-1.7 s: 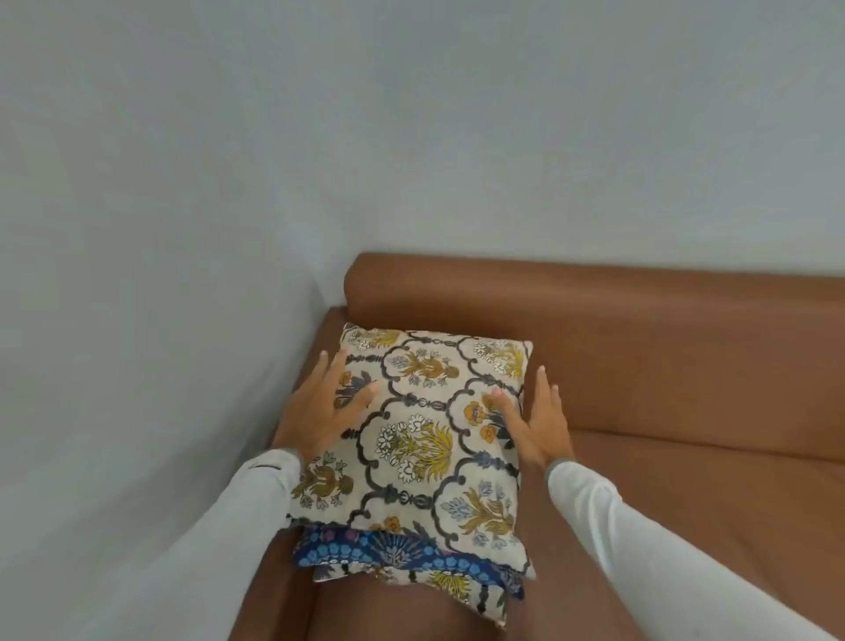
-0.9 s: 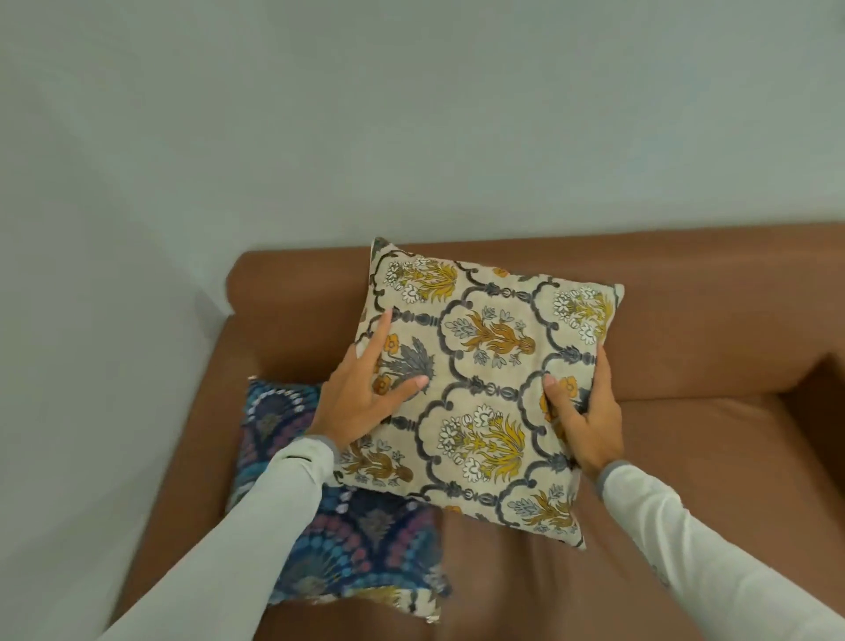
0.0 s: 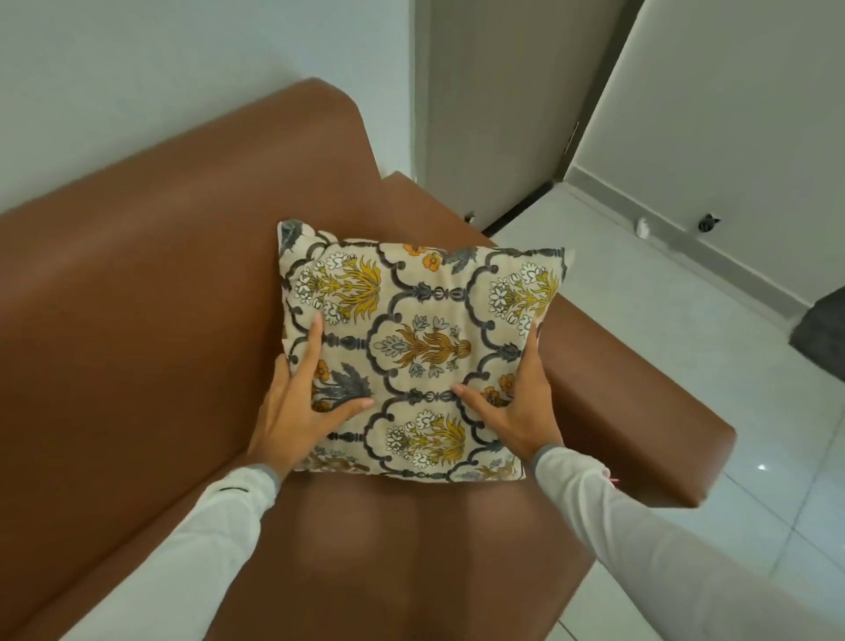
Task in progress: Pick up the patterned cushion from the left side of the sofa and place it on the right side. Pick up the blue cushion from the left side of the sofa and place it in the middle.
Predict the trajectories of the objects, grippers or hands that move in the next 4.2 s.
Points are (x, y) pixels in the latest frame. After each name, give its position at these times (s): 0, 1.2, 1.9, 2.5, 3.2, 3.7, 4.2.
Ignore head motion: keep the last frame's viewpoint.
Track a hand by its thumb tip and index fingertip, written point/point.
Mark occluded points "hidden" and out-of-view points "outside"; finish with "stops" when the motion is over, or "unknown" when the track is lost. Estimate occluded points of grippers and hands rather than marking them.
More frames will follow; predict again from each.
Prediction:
cream floral patterned cushion: (420, 357) (423, 356) (443, 355) (432, 343) stops
left hand: (377, 400)/(317, 308) (370, 296)/(323, 248) (368, 260)/(323, 253) (397, 268)/(358, 214) outside unknown
right hand: (452, 386)/(524, 315) (509, 285)/(571, 250) (536, 285)/(594, 261) (490, 281)/(535, 226) (68, 480)/(104, 355) outside outside

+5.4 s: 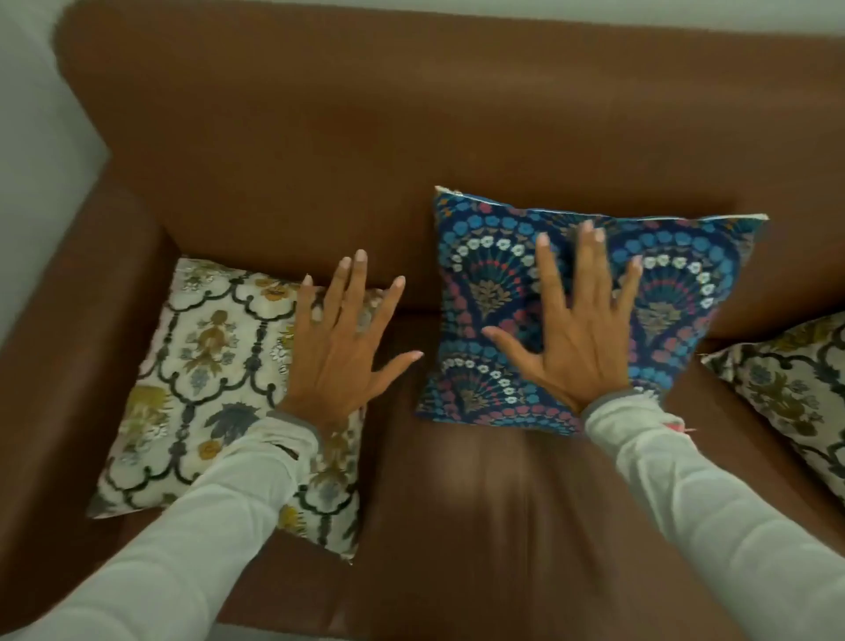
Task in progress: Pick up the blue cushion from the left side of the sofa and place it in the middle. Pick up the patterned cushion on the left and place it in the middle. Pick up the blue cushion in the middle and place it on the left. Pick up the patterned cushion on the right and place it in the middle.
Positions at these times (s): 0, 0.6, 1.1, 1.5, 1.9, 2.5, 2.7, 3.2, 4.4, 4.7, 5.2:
cream floral patterned cushion: (795, 390) (795, 390) (795, 390) (795, 390) (795, 390) (795, 390) (795, 390) (795, 390) outside outside outside
blue fan-patterned cushion: (574, 317) (574, 317) (574, 317) (574, 317) (574, 317) (548, 328) (540, 324) (553, 316) (777, 273) stops
cream floral patterned cushion: (238, 397) (288, 399) (191, 293) (202, 300) (202, 300) (202, 300) (202, 300) (202, 300) hidden hidden hidden
left hand: (416, 346)/(393, 277) (201, 333)/(172, 325) (103, 337)/outside (85, 319)/outside (140, 306)/(51, 246) (506, 227)/(432, 213) (514, 219)/(462, 199) (504, 224)/(471, 195) outside outside outside
right hand: (489, 319)/(550, 238) (318, 328)/(360, 326) (188, 251)/(234, 178) (168, 246)/(180, 155) (171, 258)/(165, 176) (684, 229)/(778, 202) (677, 252)/(756, 235) (686, 246)/(771, 223) outside outside outside

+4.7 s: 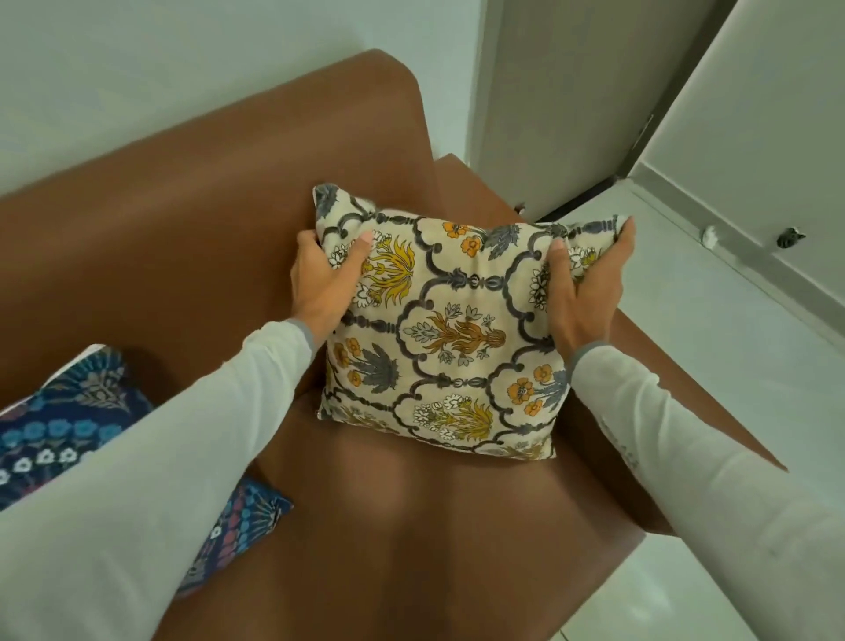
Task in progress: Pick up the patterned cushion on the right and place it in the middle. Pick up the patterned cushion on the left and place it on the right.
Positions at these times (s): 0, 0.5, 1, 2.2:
left hand: (368, 233)/(336, 240) (433, 245)/(416, 192) (340, 275)/(285, 205) outside
right hand: (556, 237)/(627, 221) (482, 256)/(521, 194) (412, 263)/(449, 187) outside

